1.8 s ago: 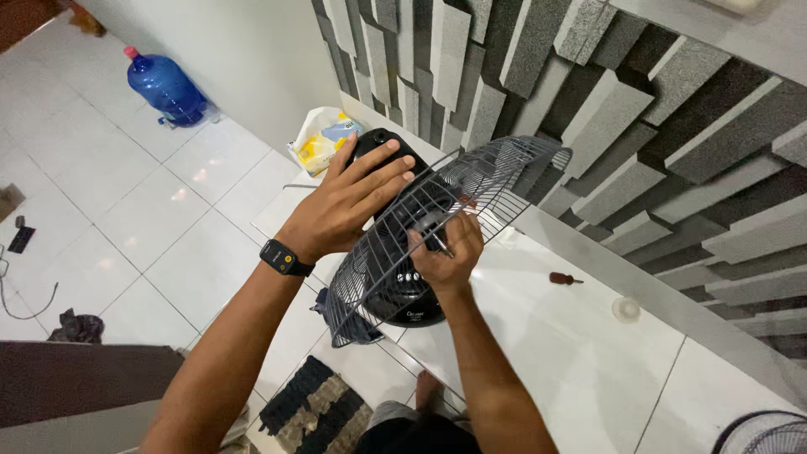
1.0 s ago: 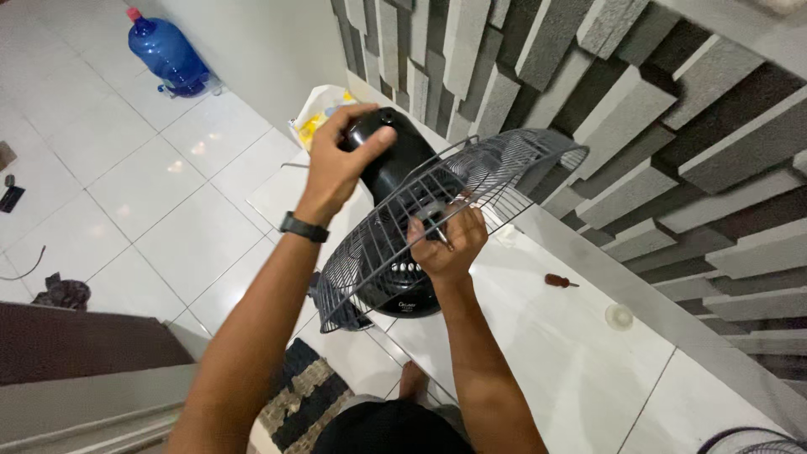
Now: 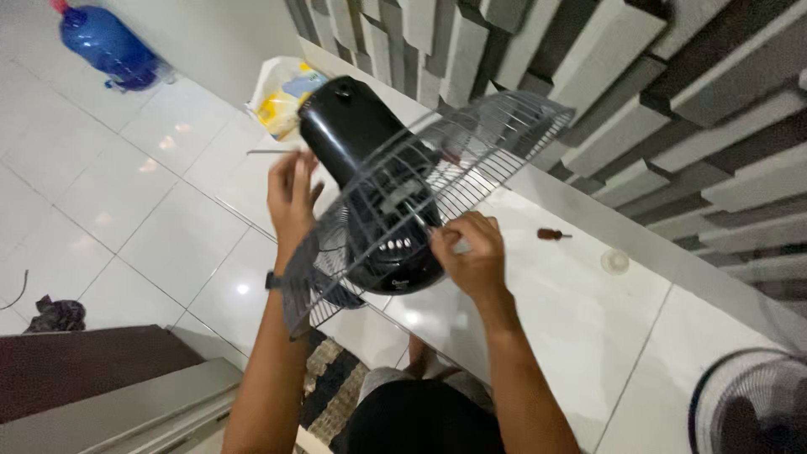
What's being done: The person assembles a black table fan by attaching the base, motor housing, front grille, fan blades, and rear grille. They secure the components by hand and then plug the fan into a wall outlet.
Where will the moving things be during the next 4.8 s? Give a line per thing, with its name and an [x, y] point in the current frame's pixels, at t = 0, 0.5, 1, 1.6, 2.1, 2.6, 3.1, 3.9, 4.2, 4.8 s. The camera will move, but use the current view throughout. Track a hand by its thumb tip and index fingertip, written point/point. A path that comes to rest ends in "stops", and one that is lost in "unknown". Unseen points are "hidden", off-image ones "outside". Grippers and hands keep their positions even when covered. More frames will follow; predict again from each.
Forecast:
translucent three-blade fan propeller: [757, 422] [757, 422] [757, 422] outside [667, 312] [503, 326] [512, 313] [500, 280] [524, 273] [507, 289]
white plastic blade cap nut: [614, 261] [614, 261] [614, 261] [614, 261] [631, 266] [652, 272] [677, 280] hidden hidden hidden
left hand: [300, 167]/[299, 156] [459, 293]/[457, 287] [697, 374]/[688, 368] outside/[797, 352] [667, 260]/[654, 282] [524, 340]/[509, 321] [518, 344]/[492, 314] [485, 340]/[473, 306] [521, 392]/[538, 345] [494, 339]/[494, 314]
right hand: [431, 234]/[445, 235] [587, 311]/[589, 307] outside outside [738, 313]/[749, 305] [610, 278]/[630, 256] [665, 280]/[669, 271] [481, 312]/[506, 272] [540, 280]/[539, 245] [499, 325]/[513, 277]

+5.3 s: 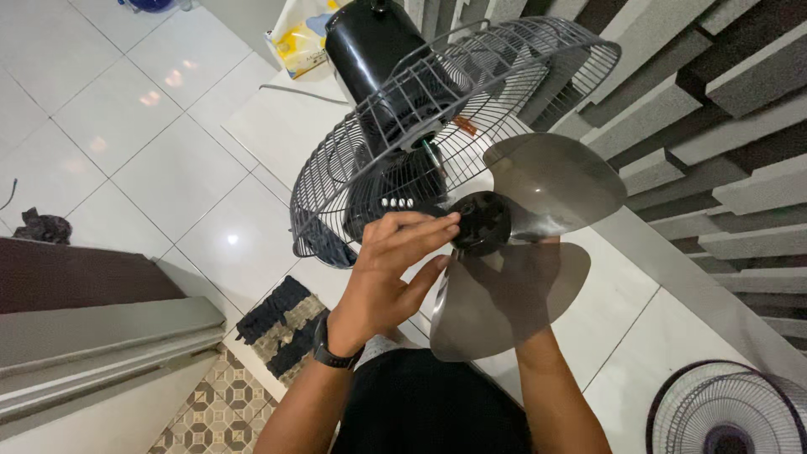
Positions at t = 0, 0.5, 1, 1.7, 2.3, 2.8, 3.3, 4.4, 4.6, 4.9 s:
black table fan with rear grille: [410, 126] [410, 126] [410, 126] [390, 115] [388, 114] [382, 111] [377, 106] [388, 106] stops
translucent three-blade fan propeller: [480, 222] [474, 203] [478, 188] [446, 192] [427, 167] [422, 166] [427, 170] [415, 133] stops
white plastic blade cap nut: hidden hidden hidden hidden hidden hidden hidden [489, 167] [482, 166] [487, 183]
left hand: [447, 262]/[456, 232] [411, 267]/[422, 225] [250, 227]/[251, 235] [318, 61]/outside [320, 59]/outside [317, 62]/outside [312, 62]/outside [290, 33]/outside [267, 40]/[272, 10] [176, 150]/[178, 126]
right hand: [459, 254]/[487, 216] [486, 221]/[504, 193] [521, 200]/[511, 186] [460, 210]/[487, 200] [441, 195]/[456, 179] [435, 192]/[461, 173] [456, 198]/[452, 190] [510, 183]/[513, 152] [491, 182]/[502, 144] [530, 185]/[502, 163]

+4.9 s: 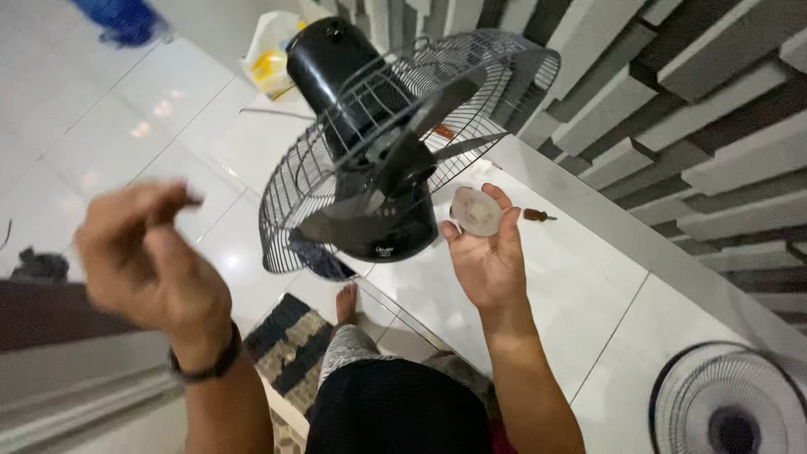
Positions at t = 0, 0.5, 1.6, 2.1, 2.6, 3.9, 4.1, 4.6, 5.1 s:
white plastic blade cap nut: [475, 211] [452, 215] [416, 192] stops
left hand: [159, 219]/[160, 194] [431, 266]/[419, 226] [408, 251]/[397, 217] [407, 253]/[395, 210] [385, 233]/[398, 215] [370, 224]/[397, 221] stops
right hand: [518, 210]/[489, 189] [472, 230]/[469, 200] [404, 209]/[425, 191] [414, 208]/[432, 186] [409, 215]/[420, 189] [409, 220]/[428, 193] [412, 219]/[417, 197] [408, 217]/[422, 191] [407, 213]/[427, 189]

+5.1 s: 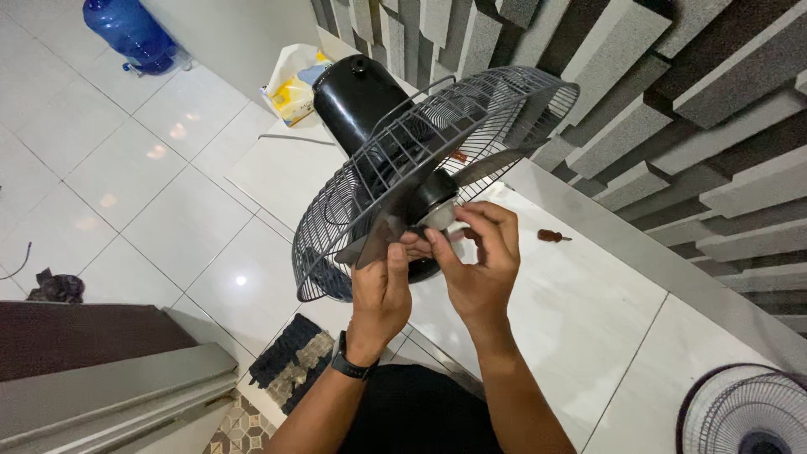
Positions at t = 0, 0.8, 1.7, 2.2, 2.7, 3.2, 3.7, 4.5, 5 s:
translucent three-blade fan propeller: [427, 193] [434, 195] [437, 191] [435, 192] [434, 193] [438, 194] [440, 194] [443, 187] [444, 183]
left hand: [396, 242]/[419, 239] [403, 243]/[415, 236] [409, 245]/[412, 240] [420, 247]/[403, 219] [419, 244]/[412, 226] [419, 247]/[421, 239] [415, 244]/[420, 239] [413, 233]/[408, 224] [417, 221]/[409, 206]
right hand: [433, 232]/[453, 209] [437, 265]/[452, 238] [450, 245]/[479, 204] [444, 249]/[471, 206] [435, 261]/[455, 217] [438, 225]/[455, 199] [442, 235]/[457, 216] [439, 215]/[456, 210] [445, 226]/[464, 202]

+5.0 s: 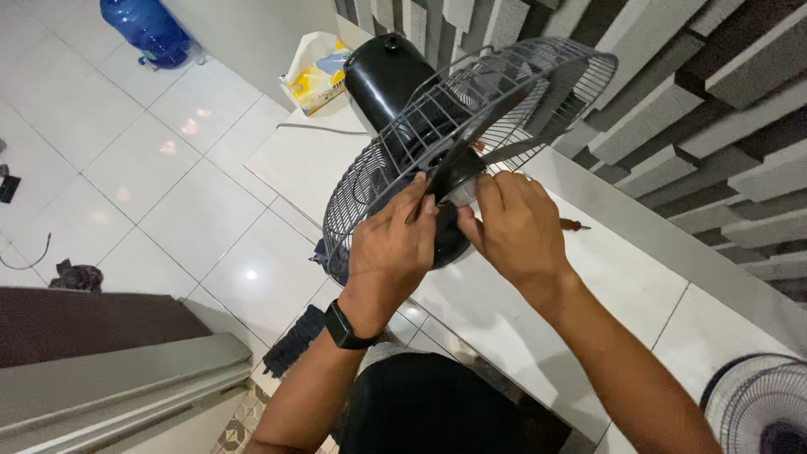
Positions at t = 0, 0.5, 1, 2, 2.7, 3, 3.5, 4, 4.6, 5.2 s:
black table fan with rear grille: [427, 141] [427, 141] [427, 141] [427, 141] [427, 141] [425, 163] [433, 155] [478, 168] [498, 194] [500, 202]
white plastic blade cap nut: [464, 192] [466, 192] [465, 197] [465, 193] [483, 187] stops
left hand: [432, 206]/[423, 190] [428, 209]/[422, 184] [433, 213]/[419, 188] [427, 218]/[420, 182] [407, 297]/[400, 283] [382, 285]/[377, 256] [382, 231]/[387, 199] [406, 223]/[417, 198] [424, 158]/[435, 140] [453, 128]/[455, 125]
right hand: [460, 211]/[478, 186] [452, 205]/[477, 214] [453, 212]/[479, 199] [449, 210]/[477, 206] [458, 226]/[463, 213] [426, 188]/[432, 174] [423, 190]/[433, 178] [444, 182]/[455, 170] [467, 191]/[480, 183] [476, 194]/[489, 185]

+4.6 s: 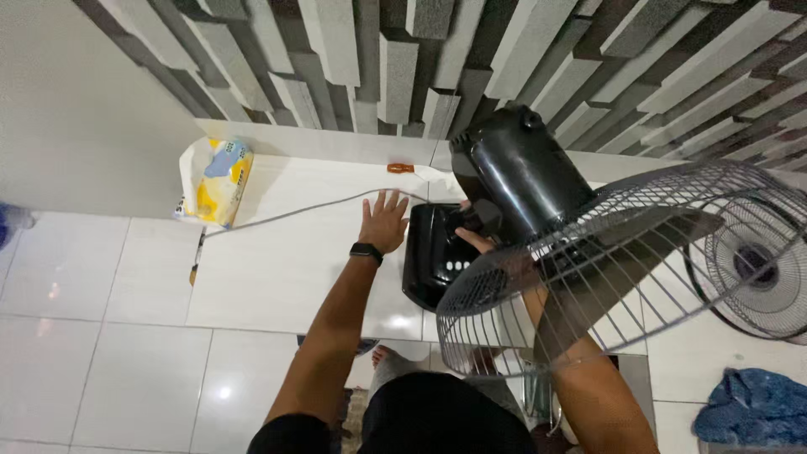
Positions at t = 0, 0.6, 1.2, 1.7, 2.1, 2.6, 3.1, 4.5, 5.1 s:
black table fan with rear grille: [536, 240] [523, 238] [527, 244] [509, 213] [499, 208] [489, 218] [401, 224] stops
round wire front grille: [757, 262] [757, 262] [757, 262] [757, 262] [757, 262] [757, 262] [757, 262] [766, 231] [589, 234]
thin black grille rim ring: [750, 265] [750, 265] [750, 265] [750, 265] [750, 265] [750, 265] [750, 265] [750, 265] [733, 246]
left hand: [405, 221]/[405, 198] [410, 176]/[409, 171] [409, 176]/[419, 166] [422, 241]/[423, 219] [459, 286]/[461, 270] [474, 288]/[480, 272] [613, 291]/[592, 289] outside/[803, 189] [580, 223]/[593, 238]
right hand: [475, 236]/[479, 221] [481, 232]/[485, 217] [481, 228]/[485, 211] [480, 223]/[483, 205] [487, 243]/[489, 225] [534, 275]/[534, 260] [731, 249]/[729, 243] outside outside

